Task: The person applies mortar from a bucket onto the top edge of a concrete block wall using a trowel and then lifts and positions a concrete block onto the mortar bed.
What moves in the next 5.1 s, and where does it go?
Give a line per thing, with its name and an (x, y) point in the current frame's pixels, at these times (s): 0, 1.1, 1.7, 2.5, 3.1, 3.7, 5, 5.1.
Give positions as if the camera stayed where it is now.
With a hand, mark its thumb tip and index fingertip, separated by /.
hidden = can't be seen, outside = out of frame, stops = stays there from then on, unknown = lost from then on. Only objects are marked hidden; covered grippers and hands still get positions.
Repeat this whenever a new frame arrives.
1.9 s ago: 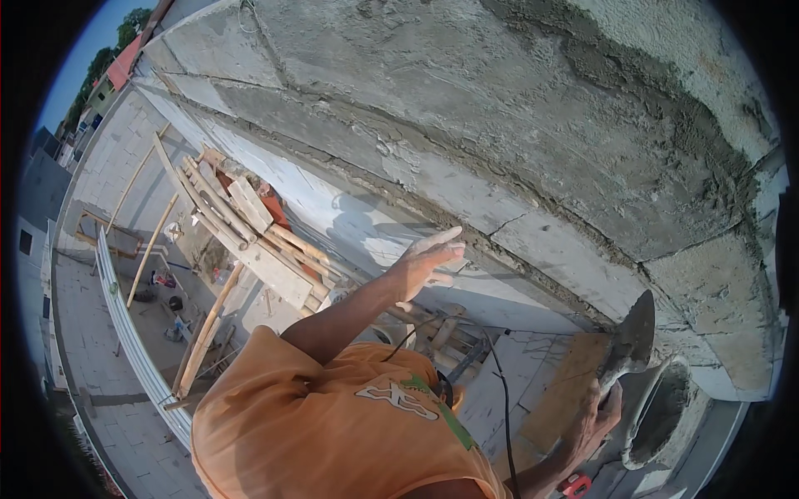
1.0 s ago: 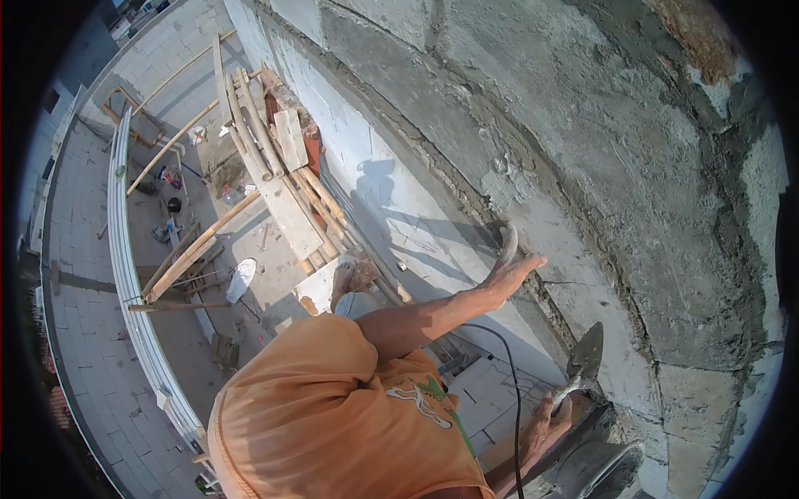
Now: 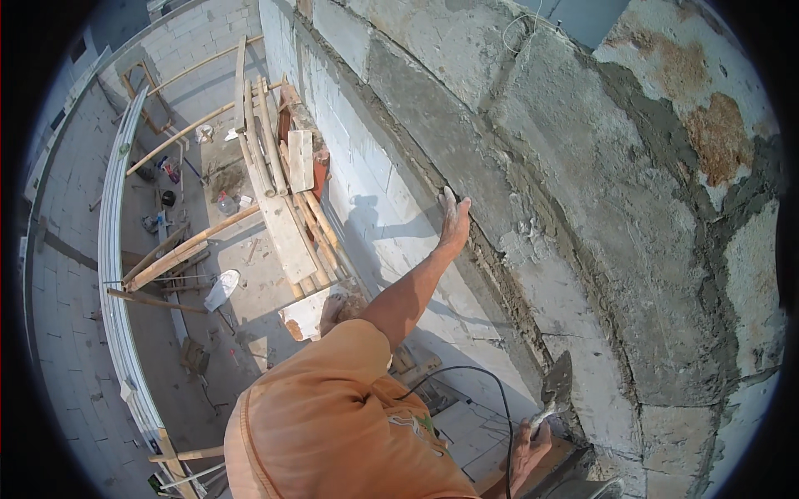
metal masonry trowel: (553, 398) (533, 447) (536, 448) (554, 460) (701, 419) (673, 379) (617, 307) (621, 303)
left hand: (467, 197)/(443, 188) (628, 297)/(620, 243) (650, 404)/(687, 379) (656, 375)/(689, 348) (641, 362)/(672, 330) (583, 334)/(597, 287) (576, 326)/(572, 262) (576, 326)/(573, 264)
right hand: (528, 422)/(538, 421) (505, 459)/(502, 463) (509, 458)/(506, 462) (525, 467)/(523, 469) (665, 435)/(664, 431) (636, 411)/(645, 406) (600, 343)/(615, 333) (599, 342)/(614, 332)

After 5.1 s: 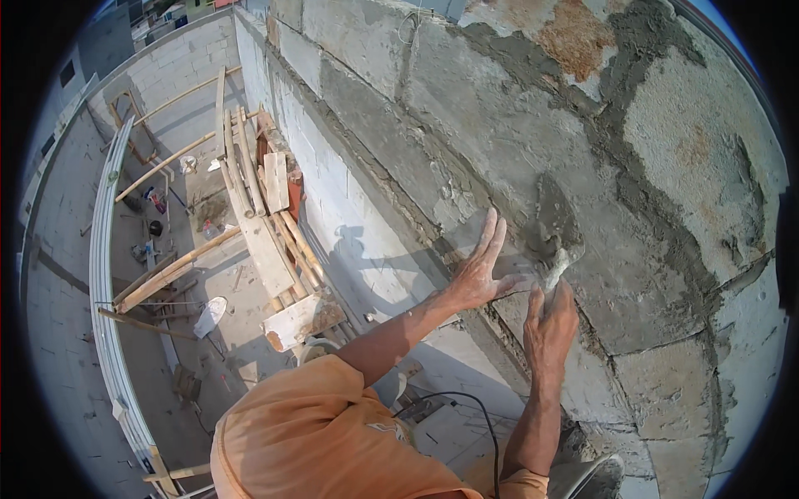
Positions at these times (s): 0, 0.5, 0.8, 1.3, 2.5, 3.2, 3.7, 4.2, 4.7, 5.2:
metal masonry trowel: (558, 247) (469, 197) (475, 245) (576, 431) (565, 389) (526, 349) (519, 384) outside outside outside
white plastic mortar bucket: (587, 480) (587, 480) (587, 480) (587, 480) (587, 480) (587, 480) (587, 480) (583, 493) (576, 495) (547, 444)
left hand: (520, 283)/(501, 217) (512, 296)/(498, 248) (503, 289)/(482, 240) (509, 254)/(458, 212) (513, 270)/(466, 222) (493, 273)/(462, 220) (483, 286)/(464, 241) (607, 457)/(590, 446) (570, 473)/(570, 469) (522, 423)/(534, 408)
right hand: (541, 290)/(558, 279) (455, 241)/(471, 234) (464, 286)/(484, 279) (542, 436)/(546, 441) (539, 400)/(547, 403) (505, 378)/(518, 378) (497, 417)/(509, 417) outside outside outside

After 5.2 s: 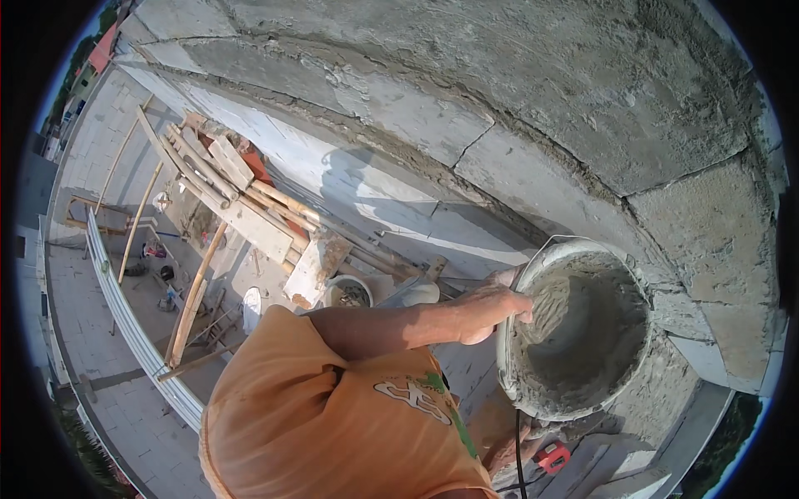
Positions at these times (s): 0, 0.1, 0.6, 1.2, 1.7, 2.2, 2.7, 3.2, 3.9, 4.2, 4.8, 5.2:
metal masonry trowel: (562, 427) (575, 417) (586, 380) (586, 377) (588, 380) (590, 375) (586, 367) (583, 370) (557, 334) (528, 269) (422, 201) (297, 145)
white plastic mortar bucket: (577, 328) (546, 320) (446, 261) (295, 224) (291, 221) (303, 229) (305, 225) (308, 218) (304, 226) (294, 217) (279, 211) (241, 199)
left hand: (531, 314)/(546, 287) (494, 307)/(508, 280) (375, 280)/(386, 265) (267, 268)/(269, 253) (267, 261)/(266, 250) (281, 266)/(280, 262) (288, 268)/(266, 247) (293, 264)/(271, 245) (290, 271)/(273, 255) (279, 271)/(276, 260) (262, 275)/(246, 259) (233, 265)/(204, 235)
right hand: (529, 421)/(536, 419) (536, 416)/(542, 414) (555, 389)/(557, 389) (551, 388)/(555, 389) (551, 391)/(557, 392) (555, 389)/(561, 389) (550, 389)/(564, 384) (544, 386)/(556, 388) (541, 362)/(548, 365) (519, 317)/(532, 307) (456, 237)/(455, 207) (359, 170)/(342, 142)

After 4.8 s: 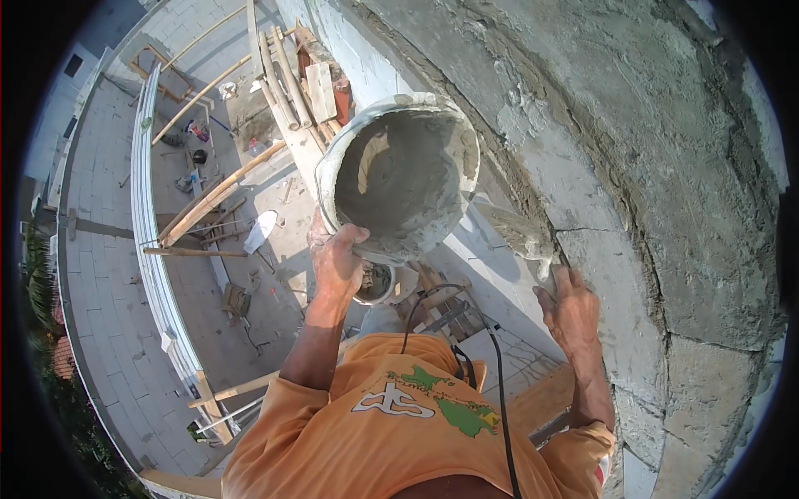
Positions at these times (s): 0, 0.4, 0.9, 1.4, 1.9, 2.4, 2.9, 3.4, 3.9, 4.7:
metal masonry trowel: (533, 249) (477, 141) (411, 160) (337, 160) (370, 163) (386, 174) (399, 185) (427, 173) (378, 213) (544, 297)
white plastic mortar bucket: (399, 177) (395, 156) (385, 165) (388, 162) (369, 174) (364, 179) (369, 186) (381, 189) (385, 189) (451, 249)
left hand: (357, 230)/(346, 205) (357, 216)/(333, 163) (334, 229)/(332, 229) (339, 238)/(333, 216) (321, 240)/(295, 199) (318, 248)/(291, 202) (323, 254)/(296, 207) (341, 252)/(320, 210) (340, 264)/(321, 217) (410, 285)/(407, 261)
right hand: (542, 294)/(555, 271) (516, 201)/(519, 170) (458, 201)/(456, 188) (386, 207)/(385, 193) (423, 202)/(406, 165) (442, 211)/(428, 178) (438, 239)/(432, 202) (467, 209)/(460, 171) (426, 240)/(415, 209) (534, 332)/(552, 310)

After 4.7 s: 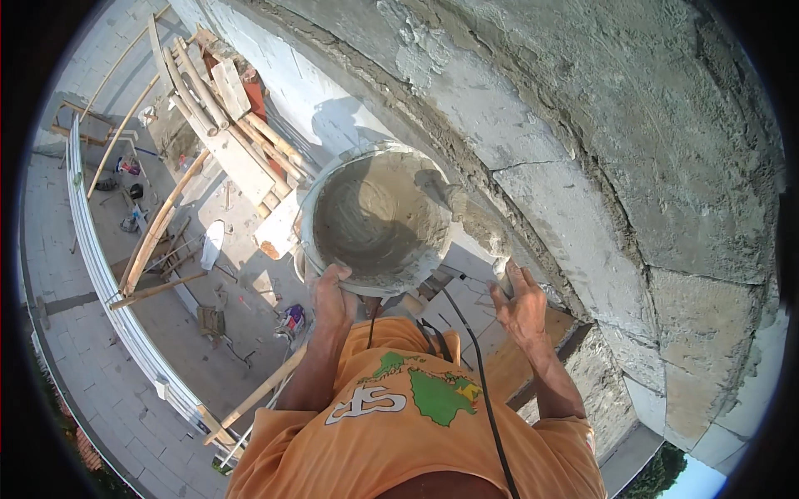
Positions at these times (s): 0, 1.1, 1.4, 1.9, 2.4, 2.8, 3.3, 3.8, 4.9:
metal masonry trowel: (494, 246) (519, 214) (548, 229) (508, 213) (501, 219) (497, 232) (422, 156) (349, 207) (557, 226)
white plastic mortar bucket: (378, 218) (410, 231) (412, 233) (406, 228) (401, 222) (378, 217) (354, 170) (345, 169) (355, 216)
left hand: (345, 270)/(335, 245) (378, 267)/(375, 255) (383, 270)/(378, 251) (374, 266)/(370, 247) (366, 261)/(356, 233) (344, 260)/(343, 252) (312, 232)/(295, 183) (302, 257)/(273, 194) (318, 269)/(308, 242)
right hand: (492, 285)/(506, 258) (513, 256)/(518, 258) (539, 277)/(546, 272) (504, 254)/(512, 258) (497, 260)/(507, 256) (505, 273)/(518, 248) (453, 174)/(445, 143) (394, 243)/(388, 203) (560, 276)/(563, 284)

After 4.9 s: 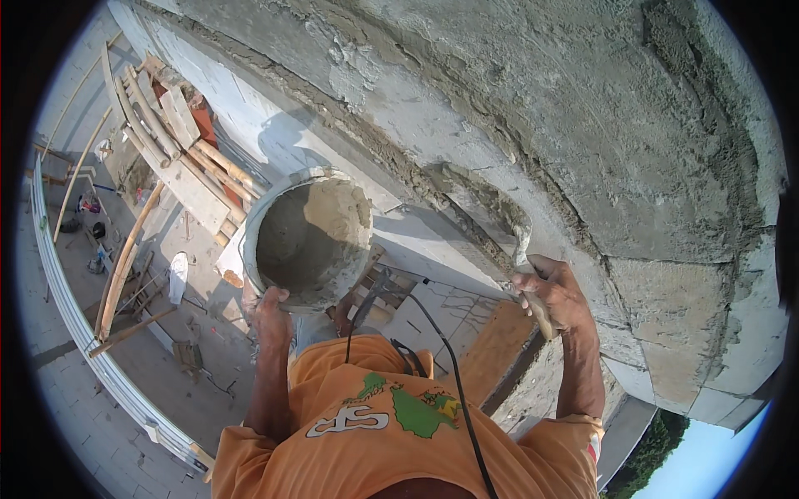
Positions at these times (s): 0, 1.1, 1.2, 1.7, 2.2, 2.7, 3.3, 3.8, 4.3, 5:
metal masonry trowel: (509, 228) (462, 230) (488, 213) (487, 258) (417, 226) (379, 205) (380, 210) (357, 249) (301, 273) (295, 253)
white plastic mortar bucket: (308, 240) (307, 246) (312, 242) (334, 235) (333, 225) (310, 231) (263, 242) (262, 248) (278, 239) (281, 239)
left hand: (279, 297)/(266, 271) (270, 293)/(257, 265) (272, 291)/(260, 260) (289, 285)/(274, 256) (297, 286)/(269, 230) (277, 274)/(253, 208) (213, 275)/(207, 218) (211, 278)/(202, 231) (227, 290)/(212, 245) (236, 299)/(218, 268)
right hand: (518, 278)/(522, 285) (469, 271)/(477, 254) (486, 265)/(483, 254) (485, 303)/(497, 277) (451, 262)/(455, 236) (426, 211)/(410, 177) (434, 213)/(416, 181) (406, 254)/(392, 226) (357, 294)/(339, 262) (345, 283)/(330, 257)

